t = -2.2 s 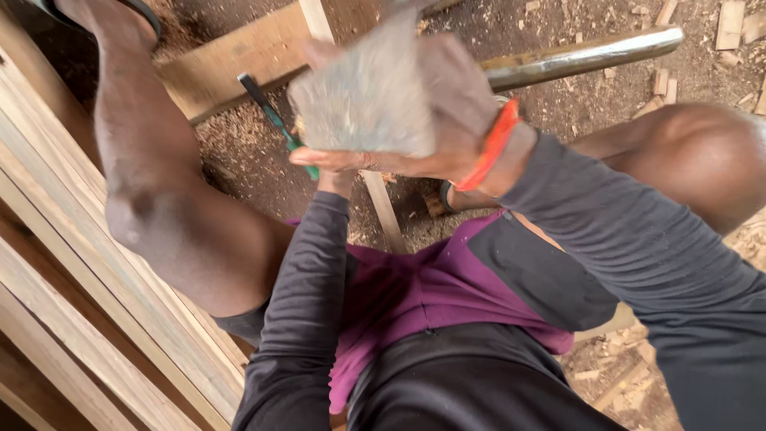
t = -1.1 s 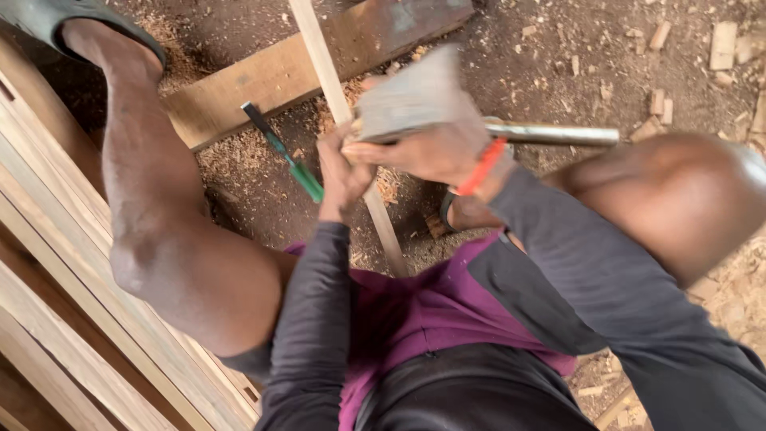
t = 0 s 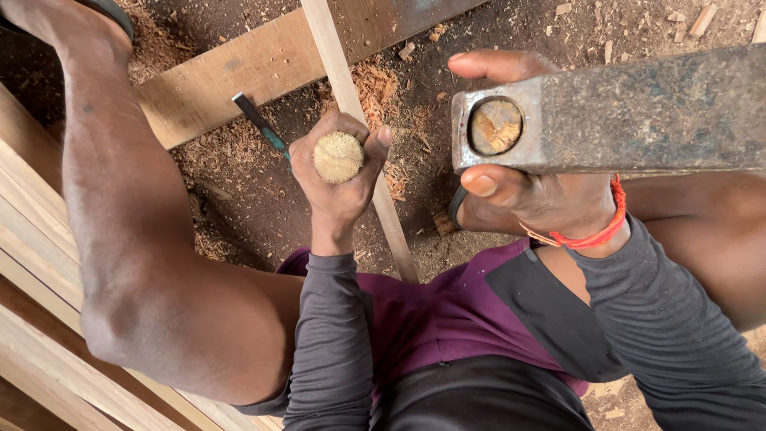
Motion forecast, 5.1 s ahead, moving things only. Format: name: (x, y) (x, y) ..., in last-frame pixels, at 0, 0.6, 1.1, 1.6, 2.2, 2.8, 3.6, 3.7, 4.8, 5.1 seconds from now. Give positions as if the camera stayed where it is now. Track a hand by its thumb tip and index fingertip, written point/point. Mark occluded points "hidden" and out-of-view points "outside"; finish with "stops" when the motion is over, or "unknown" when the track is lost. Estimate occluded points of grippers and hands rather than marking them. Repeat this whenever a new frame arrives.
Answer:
steel adze hammer with metal handle: (598, 117) (595, 133) (597, 145) (591, 142) (594, 140) (583, 136) (515, 154) (458, 164) (504, 141) (635, 175)
chisel with bright green handle: (339, 157) (336, 158) (337, 159) (375, 148) (354, 127) (371, 127) hidden hidden hidden (378, 158)
left hand: (389, 128)/(365, 146) (384, 131)/(363, 149) (387, 131)/(365, 148) (415, 131)/(396, 140) (400, 111)/(384, 123) (417, 115)/(386, 95) (392, 140)/(375, 118) (398, 151)/(384, 129) (411, 138)/(399, 125) (407, 145)/(396, 151)
right hand: (464, 182)/(474, 72) (464, 197)/(473, 81) (471, 205)/(481, 86) (463, 209)/(472, 82) (457, 202)/(478, 88) (412, 189)/(444, 119) (385, 234)/(385, 133) (381, 225)/(385, 123) (397, 201)/(414, 144) (477, 224)/(517, 97)

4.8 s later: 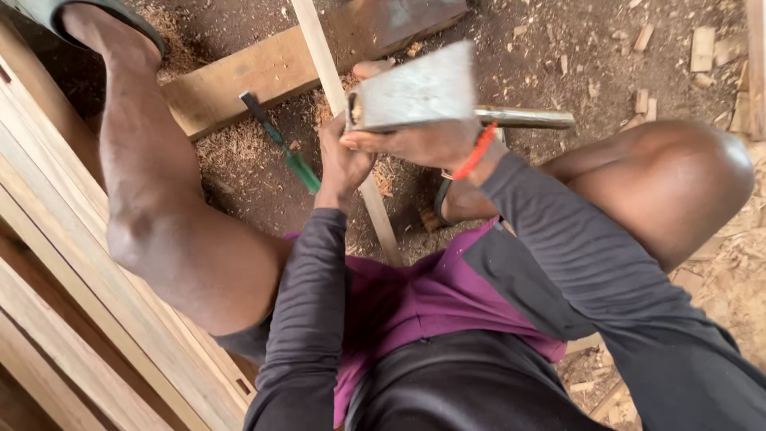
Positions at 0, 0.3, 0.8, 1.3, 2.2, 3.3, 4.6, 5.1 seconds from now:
steel adze hammer with metal handle: (431, 98) (501, 87) (437, 63) (439, 69) (438, 69) (431, 72) (377, 124) (382, 120)
chisel with bright green handle: hidden (350, 141) (320, 107) (307, 127) (299, 128) (317, 136) hidden hidden
left hand: (379, 127)/(370, 119) (372, 128)/(365, 135) (348, 93)/(331, 85) (336, 105)/(315, 110) (328, 109)/(304, 113) (341, 119)/(324, 122) (331, 127)/(310, 107) (335, 128)/(311, 108)
right hand: (352, 151)/(365, 109) (397, 139)/(409, 42) (390, 91)/(385, 28) (397, 96)/(392, 62) (398, 93)/(392, 61) (379, 112)/(379, 88) (311, 176)/(322, 122) (321, 172)/(327, 128)

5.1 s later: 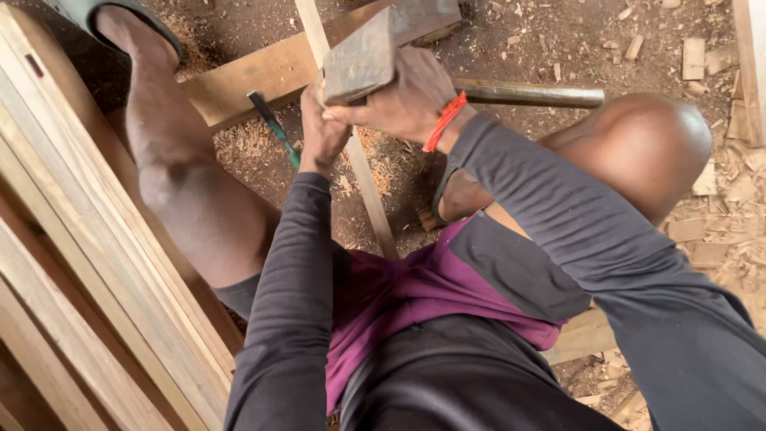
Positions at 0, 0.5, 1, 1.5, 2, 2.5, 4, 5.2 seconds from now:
steel adze hammer with metal handle: (389, 72) (393, 82) (416, 70) (512, 6) outside outside (577, 10) (423, 88)
chisel with bright green handle: hidden hidden (350, 135) (321, 28) (322, 13) (316, 19) (340, 59) hidden
left hand: (345, 98)/(323, 79) (353, 103)/(347, 102) (372, 98)/(363, 85) (338, 3)/(336, 13) outside outside (370, 49)/(353, 44) (369, 99)/(353, 64)
right hand: (328, 117)/(337, 78) (331, 126)/(333, 69) (341, 131)/(344, 73) (423, 59)/outside (452, 20)/outside (451, 54)/outside (452, 74)/outside (360, 129)/(371, 53)

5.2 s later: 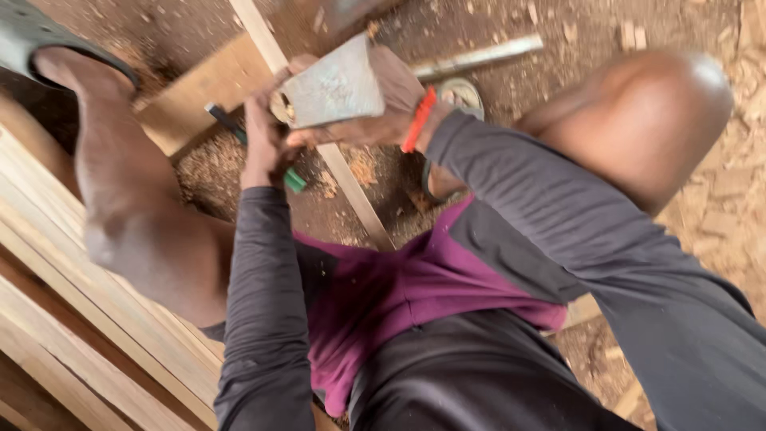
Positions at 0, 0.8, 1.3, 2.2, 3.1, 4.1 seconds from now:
steel adze hammer with metal handle: (359, 86) (333, 76) (354, 62) (385, 36) outside outside
chisel with bright green handle: hidden hidden hidden (242, 35) (257, 104) (272, 122)
left hand: (321, 102)/(296, 69) (314, 103)/(282, 69) (311, 93)/(290, 53) outside/(271, 23) (305, 160)/(313, 152) (275, 151)/(270, 147)
right hand: (299, 147)/(293, 62) (285, 136)/(291, 85) (277, 127)/(284, 72) (307, 113)/(322, 73) (347, 49)/outside (342, 51)/outside

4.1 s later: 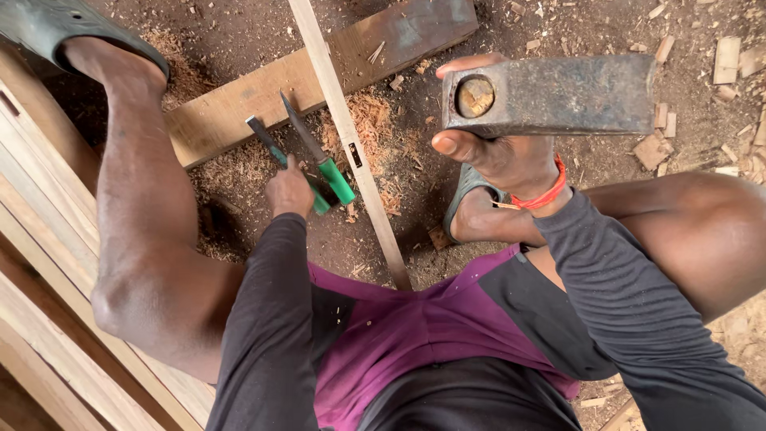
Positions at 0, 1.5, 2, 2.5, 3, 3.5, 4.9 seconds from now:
steel adze hammer with metal handle: (541, 96) (560, 102) (533, 112) (418, 158) (431, 142) (456, 127) (516, 113)
chisel with dark green handle: (287, 166) (317, 119) (331, 147) (338, 141) (344, 137) (337, 138) hidden
left hand: (299, 175)/(293, 169) (334, 98)/(318, 100) (368, 130)/(349, 133) (364, 144)/(358, 133) (369, 131)/(357, 114) (372, 143)/(356, 118) (358, 91)/(369, 75)
right hand: (441, 152)/(451, 84) (437, 169)/(453, 86) (421, 180)/(429, 97) (356, 202)/(371, 156) (353, 206)/(353, 131) (365, 200)/(366, 136) (401, 194)/(417, 120)

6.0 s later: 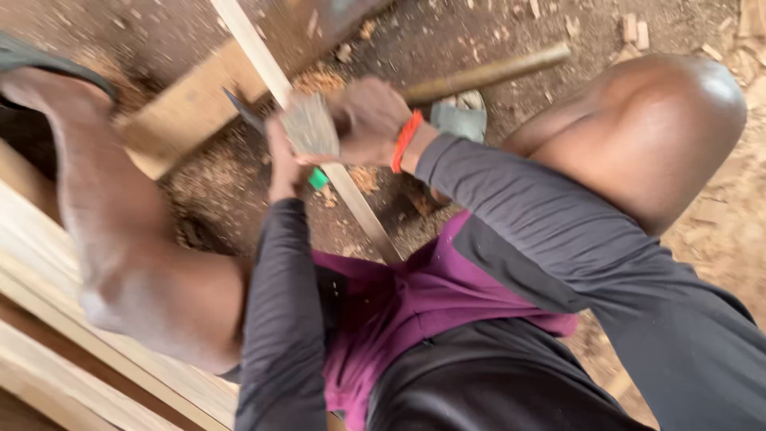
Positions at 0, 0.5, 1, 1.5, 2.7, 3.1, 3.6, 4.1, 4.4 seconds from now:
steel adze hammer with metal handle: (359, 114) (363, 44) (341, 68) (339, 75) (348, 52) (339, 62) (337, 87) (344, 98) (359, 62)
left hand: (300, 93)/(291, 73) (305, 81)/(257, 54) (305, 92)/(264, 62) (289, 98)/(252, 75) (312, 78)/(282, 49) (304, 76)/(277, 53) (312, 98)/(285, 84) (275, 79)/(278, 69) (310, 90)/(289, 75)
right hand: (292, 154)/(300, 96) (263, 116)/(270, 81) (268, 134)/(265, 50) (291, 134)/(275, 57) (260, 130)/(262, 86) (263, 128)/(263, 68) (282, 148)/(266, 69) (291, 155)/(274, 83) (280, 139)/(274, 47)

